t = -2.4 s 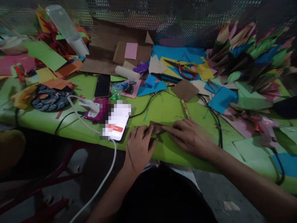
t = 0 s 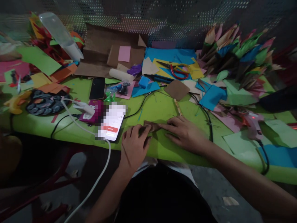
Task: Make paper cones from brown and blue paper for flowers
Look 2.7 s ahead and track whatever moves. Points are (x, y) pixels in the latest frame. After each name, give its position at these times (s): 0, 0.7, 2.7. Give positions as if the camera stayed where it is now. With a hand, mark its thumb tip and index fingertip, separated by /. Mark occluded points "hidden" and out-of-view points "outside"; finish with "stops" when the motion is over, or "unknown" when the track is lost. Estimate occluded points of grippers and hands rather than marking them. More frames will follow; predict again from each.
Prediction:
small folded brown paper: (152, 126) (153, 127) (178, 93)
left hand: (147, 136)/(150, 126) (147, 136)/(150, 126) (184, 101)/(179, 93)
right hand: (166, 133)/(158, 126) (169, 130)/(165, 128) (180, 102)/(180, 101)

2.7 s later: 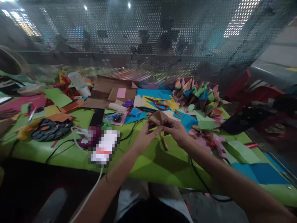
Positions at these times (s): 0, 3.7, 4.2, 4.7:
left hand: (161, 128)/(159, 122) (155, 124)/(154, 121) unknown
right hand: (158, 128)/(160, 128) (157, 122)/(153, 122) stops

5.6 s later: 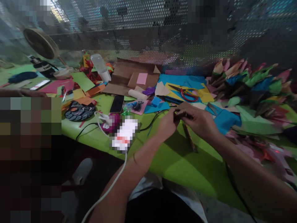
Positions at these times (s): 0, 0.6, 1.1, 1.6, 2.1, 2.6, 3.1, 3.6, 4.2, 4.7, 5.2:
small folded brown paper: (179, 115) (180, 116) (183, 111) (180, 112) (182, 111) (178, 112) (179, 110) (180, 111) (181, 111) (183, 108) (184, 106)
right hand: (183, 116)/(177, 118) (182, 116)/(177, 118) (185, 115)/(180, 116) (181, 117)/(178, 117) (180, 115)/(180, 115) (181, 112)/(182, 112) (184, 107)/(187, 109) (180, 113)/(182, 110) (178, 116)/(179, 113) (181, 110)/(183, 108) (188, 103)/(189, 106)

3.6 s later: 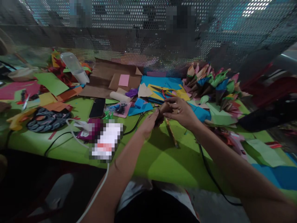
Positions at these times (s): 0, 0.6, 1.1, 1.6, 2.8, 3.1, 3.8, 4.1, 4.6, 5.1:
left hand: (161, 106)/(160, 119) (161, 108)/(160, 121) (160, 107)/(160, 119) (162, 111)/(160, 116) (159, 114)/(160, 113) (159, 114)/(160, 111) (159, 115)/(162, 106) (159, 115)/(163, 107) (157, 115)/(161, 107) (158, 112)/(159, 109)
right hand: (162, 114)/(163, 111) (160, 117)/(161, 115) (163, 111)/(164, 109) (168, 105)/(169, 107) (171, 101)/(171, 105) (167, 107)/(167, 108) (164, 109)/(166, 111) (163, 111)/(166, 112) (165, 109)/(165, 111) (167, 106)/(165, 107)

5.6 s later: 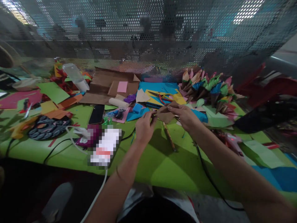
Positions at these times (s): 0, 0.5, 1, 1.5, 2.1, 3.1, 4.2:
small folded brown paper: (162, 111) (161, 113) (159, 114) (159, 114) (159, 115) (158, 118) (159, 117)
left hand: (155, 117)/(156, 114) (156, 117)/(157, 116) (157, 118)/(156, 118) (156, 118)/(156, 118) (157, 119)/(156, 121) (157, 122)/(162, 116) (160, 121)/(159, 118)
right hand: (165, 107)/(165, 111) (163, 110)/(163, 113) (162, 112)/(161, 114) (161, 113)/(161, 114) (160, 115)/(162, 115) (159, 120)/(161, 120) (159, 115)/(161, 116)

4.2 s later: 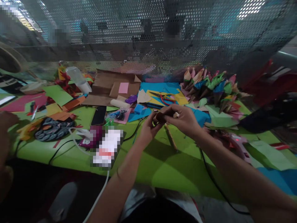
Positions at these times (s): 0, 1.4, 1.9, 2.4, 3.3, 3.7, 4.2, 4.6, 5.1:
small folded brown paper: (160, 118) (163, 117) (161, 116) (167, 123) (152, 130) stops
beige paper sheet: (143, 97) (143, 97) (143, 97) (141, 98) (154, 112) (157, 116) stops
left hand: (161, 121)/(160, 119) (169, 125)/(161, 115) (159, 119)/(154, 114) (165, 124)/(162, 117) (145, 109)/(140, 105) (149, 111)/(149, 110) (147, 111)/(147, 113) (155, 115)/(149, 108) (148, 114)/(151, 113)
right hand: (160, 116)/(162, 117) (161, 119)/(161, 110) (153, 118)/(151, 114) (140, 103)/(139, 101) (155, 102)/(160, 102) (161, 108)/(162, 103) (170, 108)/(162, 108) (159, 114)/(160, 109) (164, 112)/(161, 110)

